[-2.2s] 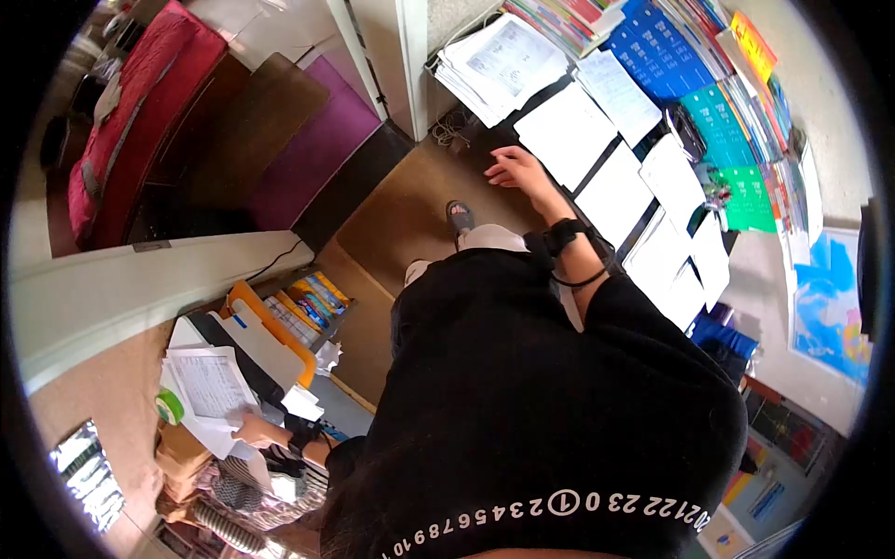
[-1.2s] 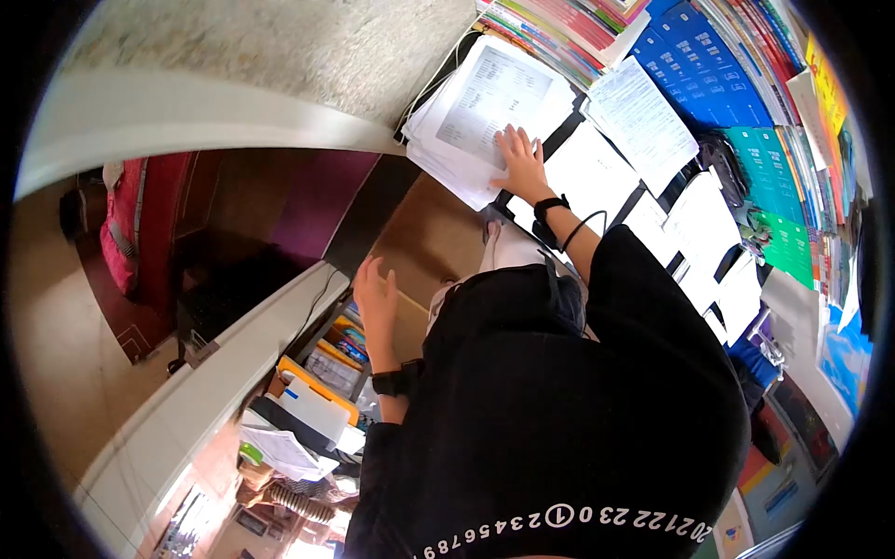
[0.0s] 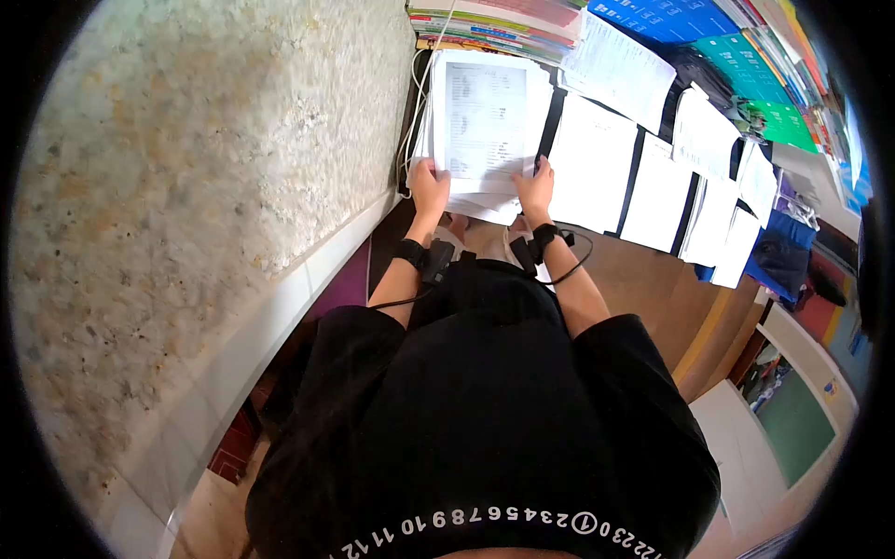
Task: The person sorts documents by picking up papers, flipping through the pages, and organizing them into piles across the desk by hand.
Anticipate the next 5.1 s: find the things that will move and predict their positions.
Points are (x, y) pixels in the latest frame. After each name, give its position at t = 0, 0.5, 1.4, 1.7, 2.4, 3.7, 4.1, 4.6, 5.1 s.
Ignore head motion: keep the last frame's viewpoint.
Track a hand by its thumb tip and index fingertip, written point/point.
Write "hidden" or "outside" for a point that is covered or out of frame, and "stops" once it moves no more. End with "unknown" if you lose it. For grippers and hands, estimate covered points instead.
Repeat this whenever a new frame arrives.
worksheet with gray printed box: (484, 122) (503, 126) (575, 152) (628, 163) (626, 142) (718, 218) (742, 267) (741, 301) (737, 281)
worksheet with word list and dense text: hidden hidden (502, 140) (514, 144) (497, 132) (711, 230) (756, 287) (765, 305) (767, 279)
left hand: (444, 170)/(434, 163) (459, 175)/(459, 165) (480, 191)/(478, 185) (480, 186)/(477, 179) (442, 164)/(447, 164) (654, 254)/(654, 215) (723, 301)/(732, 276) (743, 309)/(755, 290) (752, 292)/(757, 287)
right hand: (516, 176)/(538, 158) (542, 179)/(549, 173) (603, 218)/(601, 213) (627, 229)/(621, 227) (651, 237)/(648, 223) (717, 318)/(719, 299) (734, 350)/(736, 336) (733, 368)/(735, 356) (739, 353)/(738, 343)

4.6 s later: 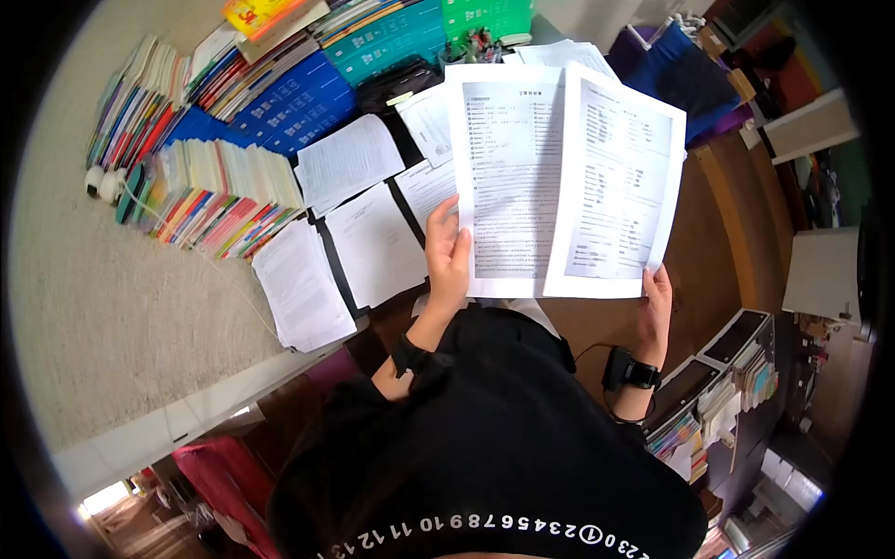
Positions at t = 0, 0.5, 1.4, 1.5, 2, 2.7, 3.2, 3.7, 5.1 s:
worksheet with gray printed box: (618, 186) (588, 166) (655, 170) (673, 176) (703, 178) (679, 115) (683, 89) (689, 91) (700, 103)
worksheet with word list and dense text: (515, 182) (513, 153) (593, 149) (615, 155) (660, 174) (632, 100) (645, 76) hidden hidden
left hand: (472, 229)/(457, 197) (499, 192)/(511, 176) (607, 189)/(606, 190) (628, 194)/(627, 194) (662, 192)/(661, 193) (640, 124)/(640, 127) (662, 102)/(662, 105) (688, 102)/(688, 103) (695, 100)/(672, 89)
right hand: (648, 267)/(642, 252) (628, 246)/(620, 237) (683, 238)/(676, 230) (697, 243)/(689, 234) (723, 239)/(716, 233) (709, 172)/(701, 168) (715, 132)/(709, 128) (713, 108)/(698, 114) (720, 117)/(709, 102)

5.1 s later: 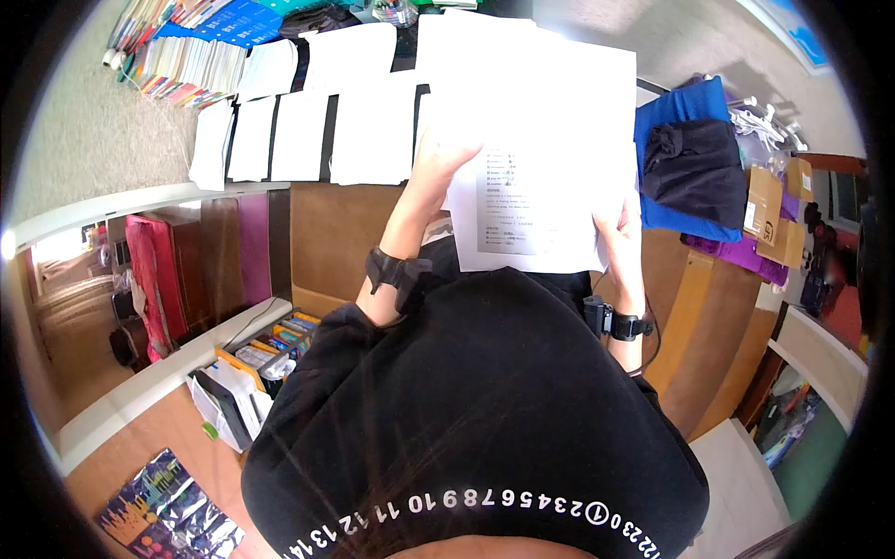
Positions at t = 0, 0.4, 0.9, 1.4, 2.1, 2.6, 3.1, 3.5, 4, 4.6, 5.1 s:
worksheet with gray printed box: (540, 161) (534, 157) (532, 164) (526, 167) (521, 175) (532, 171) (545, 167) (547, 168) (547, 168) (619, 130) (659, 142)
left hand: (481, 144)/(466, 110) (466, 149)/(421, 95) (460, 149)/(417, 87) (452, 146)/(437, 111) (451, 150)/(405, 94) (453, 150)/(417, 106) (463, 152)/(478, 138) (475, 156)/(465, 129) (482, 166)/(484, 154) (468, 160)/(470, 146) (457, 155)/(459, 143)
right hand: (595, 212)/(608, 178) (592, 213)/(606, 174) (591, 218)/(604, 179) (585, 219)/(598, 180) (583, 225)/(590, 184) (590, 221)/(603, 182) (601, 218)/(614, 182) (601, 217)/(615, 183) (597, 215)/(610, 182) (642, 203)/(653, 182) (675, 210)/(682, 192)

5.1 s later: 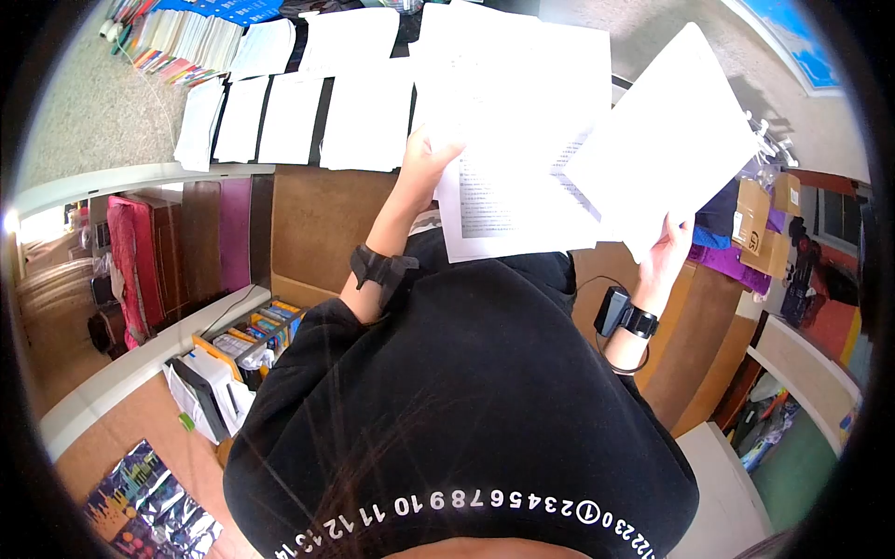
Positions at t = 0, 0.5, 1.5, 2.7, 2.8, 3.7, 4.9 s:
worksheet with gray printed box: (661, 144) (637, 141) (546, 155) (575, 162) (596, 163) (553, 188) (553, 188)
worksheet with word list and dense text: (517, 147) (505, 142) (470, 211) hidden hidden hidden hidden
left hand: (464, 139)/(465, 128) (459, 142)/(460, 129) (475, 155)/(472, 137) (473, 150)/(468, 136) (459, 152)/(455, 140) (234, 188)/(228, 182) (195, 143)/(192, 142)
right hand: (674, 211)/(681, 194) (663, 211)/(672, 192) (598, 206)/(601, 180) (602, 212)/(604, 206) (614, 222)/(613, 221) (558, 218)/(581, 210) (365, 242)/(374, 247)

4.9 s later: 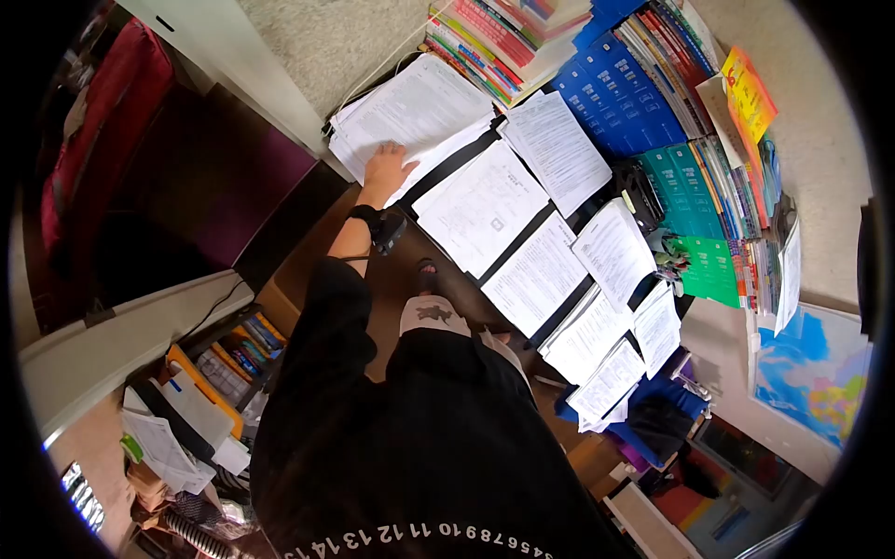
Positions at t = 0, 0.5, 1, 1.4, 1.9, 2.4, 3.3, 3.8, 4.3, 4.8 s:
text sheet with crumpled edge: (410, 116) (414, 117) (427, 124) (414, 124) (427, 125) (424, 130) (425, 130) (477, 166) (571, 312) (636, 305)
left hand: (415, 165)/(400, 148) (403, 170)/(397, 150) (410, 148)/(407, 143) (396, 132)/(392, 123) (416, 166)/(420, 157) (431, 184)/(417, 170) (419, 179)/(420, 169) (461, 179)/(464, 164) (528, 303)/(526, 288) (624, 351)/(618, 320)
right hand: (549, 434)/(546, 435) (524, 437)/(522, 437) (535, 427)/(534, 426) (544, 415)/(542, 414) (533, 423)/(531, 422) (539, 416)/(536, 416) (541, 411)/(539, 410) (575, 367)/(573, 360) (629, 332)/(631, 316) (609, 361)/(630, 339)

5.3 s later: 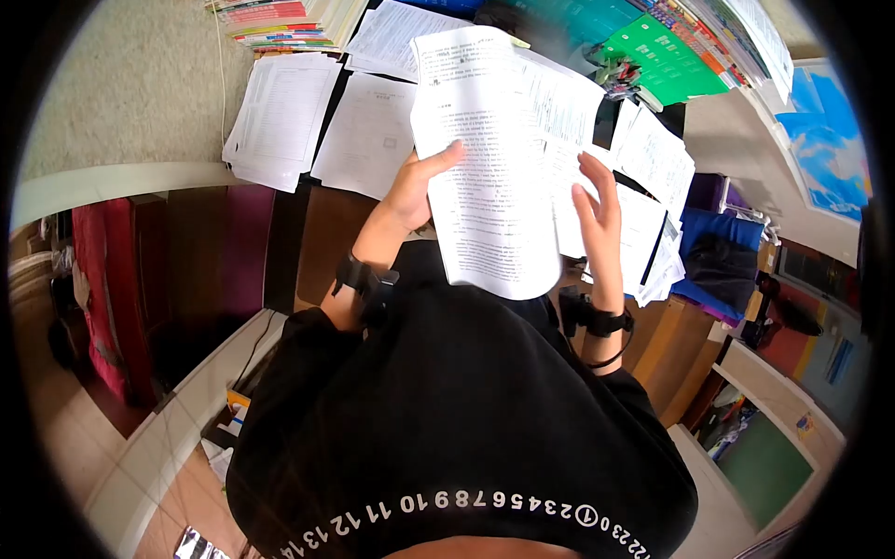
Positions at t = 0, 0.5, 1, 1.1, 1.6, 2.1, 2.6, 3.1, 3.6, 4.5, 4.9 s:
text sheet with crumpled edge: (487, 164) (522, 171) (518, 159) (519, 158) (520, 162) (517, 174) (466, 162) (456, 158) (448, 163) (471, 181) (469, 181)
left hand: (461, 145)/(481, 135) (479, 137)/(484, 129) (467, 135)/(474, 125) (470, 138)/(476, 128) (480, 155)/(484, 140) (471, 163)/(478, 149) (412, 155)/(421, 144) (403, 188)/(415, 174) (394, 196)/(401, 181) (372, 182)/(413, 175) (389, 224)/(396, 195)
right hand: (573, 189)/(581, 160) (590, 192)/(589, 171) (583, 189)/(585, 166) (576, 190)/(584, 166) (568, 192)/(588, 170) (562, 199)/(599, 169) (537, 229)/(549, 193) (522, 221)/(535, 191) (526, 212)/(531, 192) (533, 223)/(540, 188) (534, 219)/(538, 186)

